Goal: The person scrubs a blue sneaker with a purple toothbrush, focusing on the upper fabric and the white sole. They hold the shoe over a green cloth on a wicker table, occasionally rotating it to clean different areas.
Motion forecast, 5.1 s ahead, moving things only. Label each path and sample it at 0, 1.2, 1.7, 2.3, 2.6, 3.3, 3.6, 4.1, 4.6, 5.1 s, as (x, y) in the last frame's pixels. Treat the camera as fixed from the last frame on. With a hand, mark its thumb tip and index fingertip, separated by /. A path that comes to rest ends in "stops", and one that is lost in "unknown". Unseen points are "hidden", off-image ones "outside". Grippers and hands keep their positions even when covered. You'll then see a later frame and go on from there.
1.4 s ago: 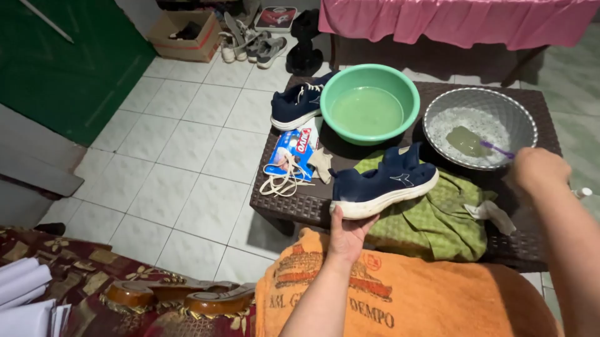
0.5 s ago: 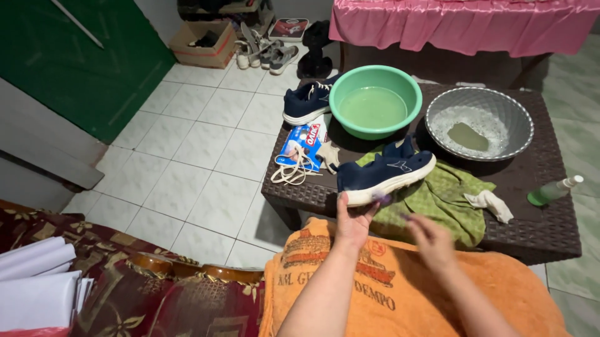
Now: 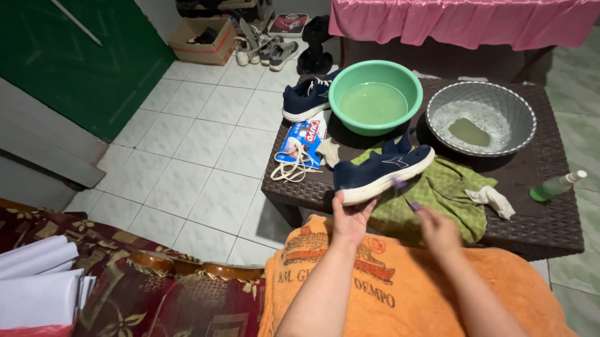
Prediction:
purple toothbrush: (410, 199) (413, 197) (378, 219) (398, 206) (406, 200) (434, 192) (429, 195) (429, 193) (445, 191) (421, 195)
left hand: (339, 188)/(350, 188) (336, 190)/(345, 191) (343, 193)/(350, 194) (359, 192)/(338, 192) (356, 193)/(336, 191) (351, 200)/(330, 186) (349, 200)/(330, 186) (350, 200)/(331, 187) (349, 195)/(331, 188) (351, 192)/(334, 187)
right hand: (415, 211)/(420, 210) (420, 207)/(421, 203) (389, 227)/(386, 219) (404, 218)/(404, 214) (413, 211)/(414, 210) (438, 204)/(438, 207) (434, 208)/(433, 212) (434, 206)/(433, 210) (449, 203)/(451, 205) (423, 210)/(424, 212)

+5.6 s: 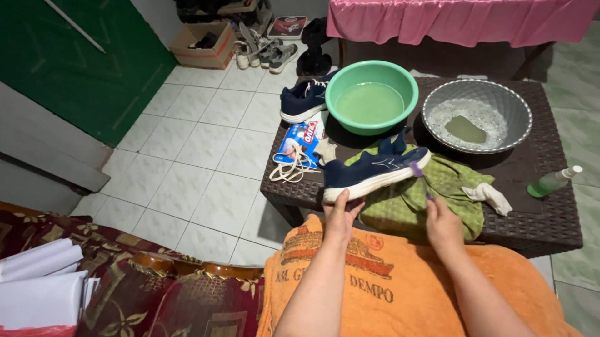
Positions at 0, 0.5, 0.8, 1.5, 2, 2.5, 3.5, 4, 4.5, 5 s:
navy blue sneaker without laces: (376, 172) (371, 168) (372, 168) (373, 168) (375, 165) (373, 167) (377, 172) (384, 175) (386, 181) (387, 178)
purple toothbrush: (425, 188) (395, 199) (387, 201) (431, 171) (485, 136) (412, 182) (434, 186) (419, 191) (443, 186) (408, 197)
left hand: (347, 187)/(333, 188) (340, 184)/(333, 191) (341, 184)/(336, 192) (345, 183)/(332, 191) (337, 183)/(329, 190) (351, 181)/(326, 186) (350, 190)/(327, 186) (354, 193)/(330, 183) (362, 200)/(333, 184) (362, 197)/(335, 184)
right hand: (428, 201)/(430, 202) (398, 211)/(401, 208) (390, 213)/(391, 211) (433, 186)/(438, 192) (503, 151)/(505, 143) (418, 197)/(416, 194) (439, 197)/(441, 195) (424, 204)/(426, 201) (446, 198)/(445, 202) (413, 213)/(412, 212)

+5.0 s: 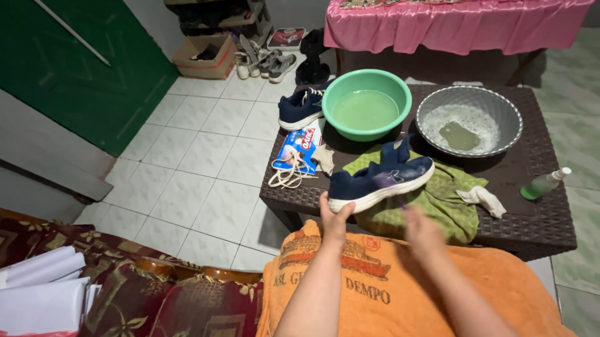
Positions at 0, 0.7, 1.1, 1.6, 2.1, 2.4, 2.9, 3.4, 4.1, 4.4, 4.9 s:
purple toothbrush: (401, 199) (419, 188) (428, 186) (386, 209) (391, 208) (378, 212) (421, 196) (428, 192) (422, 196) (428, 193) (413, 202)
left hand: (356, 200)/(330, 188) (356, 199)/(331, 189) (354, 198)/(328, 191) (348, 199)/(329, 193) (343, 197)/(324, 194) (345, 199)/(326, 195) (352, 197)/(327, 189) (363, 207)/(338, 185) (367, 213)/(345, 187) stops
right hand: (406, 215)/(406, 215) (422, 202)/(424, 202) (431, 200)/(434, 199) (396, 217)/(394, 212) (398, 220)/(399, 213) (390, 223)/(389, 218) (423, 206)/(425, 209) (436, 206)/(437, 207) (427, 208)/(431, 207) (434, 205)/(438, 204) (420, 213)/(424, 210)

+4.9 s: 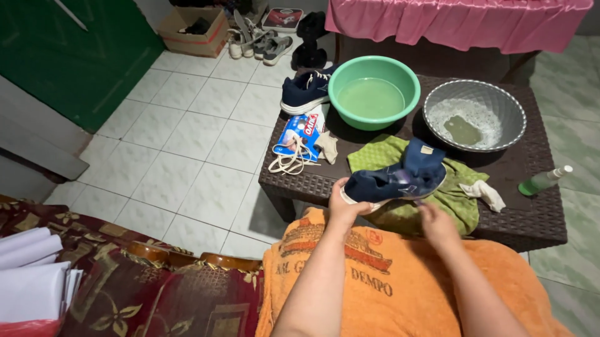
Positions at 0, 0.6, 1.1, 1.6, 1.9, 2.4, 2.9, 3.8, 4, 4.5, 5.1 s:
navy blue sneaker without laces: (394, 182) (392, 176) (387, 173) (385, 171) (384, 164) (385, 162) (384, 166) (380, 165) (385, 168) (390, 182) (392, 181)
purple toothbrush: (412, 195) (396, 194) (425, 188) (474, 148) (482, 134) (492, 144) (381, 189) (426, 182) (393, 198) (424, 195) (396, 203)
left hand: (371, 204)/(346, 179) (370, 198)/(343, 180) (365, 195)/(331, 189) (359, 191)/(337, 184) (360, 188)/(335, 172) (361, 182)/(334, 173) (366, 186)/(335, 176) (359, 189)/(329, 183) (363, 193)/(332, 181) (357, 204)/(337, 179) (357, 203)/(336, 179)
right hand: (420, 206)/(422, 203) (402, 209)/(401, 204) (428, 199)/(431, 197) (481, 164)/(484, 168) (505, 150)/(496, 147) (516, 164)/(511, 165) (398, 211)/(392, 196) (430, 196)/(430, 191) (400, 213)/(398, 203) (431, 207)/(430, 205) (404, 217)/(404, 210)

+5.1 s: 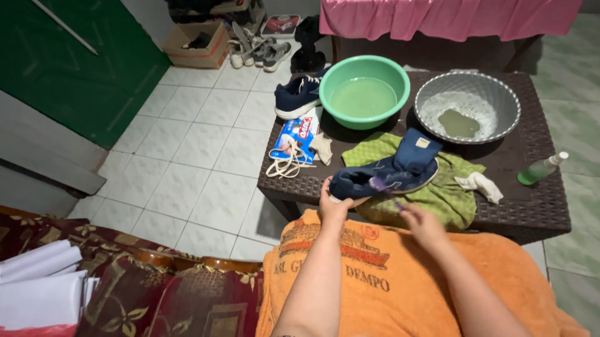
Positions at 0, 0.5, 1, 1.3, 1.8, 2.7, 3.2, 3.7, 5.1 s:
navy blue sneaker without laces: (384, 176) (383, 176) (393, 176) (391, 173) (385, 180) (382, 169) (359, 174) stops
purple toothbrush: (392, 198) (429, 188) (474, 150) (473, 121) (473, 126) (375, 188) (395, 185) (381, 203) (408, 178)
left hand: (351, 200)/(330, 178) (352, 203)/(329, 179) (352, 189)/(352, 177) (379, 165)/(370, 162) (352, 169)/(348, 178) (355, 164)/(364, 165) (340, 168)/(352, 167) (339, 165)/(360, 163) (343, 168)/(362, 160)
right hand: (401, 211)/(401, 204) (437, 201)/(438, 198) (479, 170)/(484, 165) (499, 137)/(493, 131) (497, 146)/(492, 136) (392, 204)/(389, 196) (407, 197)/(407, 194) (389, 214)/(392, 208) (418, 194)/(418, 191)

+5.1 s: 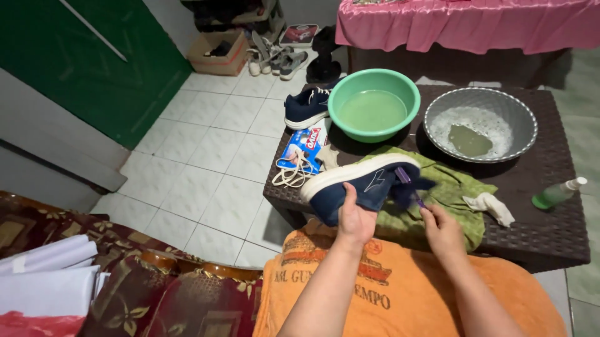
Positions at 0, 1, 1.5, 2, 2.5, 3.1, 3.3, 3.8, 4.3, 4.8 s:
navy blue sneaker without laces: (363, 185) (365, 192) (360, 191) (359, 189) (365, 177) (373, 178) (373, 183) stops
purple toothbrush: (412, 192) (388, 206) (410, 192) (475, 146) (481, 139) (398, 196) (418, 198) (386, 198) (403, 198) (401, 199)
left hand: (343, 178)/(364, 171) (343, 189)/(363, 180) (337, 187)/(357, 180) (369, 194)/(370, 201) (324, 181)/(368, 168) (342, 186)/(373, 171) (343, 190)/(372, 173) (344, 189)/(375, 180) (342, 193)/(373, 182) (345, 192)/(380, 181)
right hand: (422, 209)/(422, 206) (392, 221)/(392, 213) (420, 210)/(419, 208) (500, 176)/(495, 154) (502, 162)/(501, 152) (403, 212)/(403, 204) (424, 212)/(422, 208) (395, 218)/(393, 211) (411, 214)/(411, 206) (408, 212)/(408, 206)

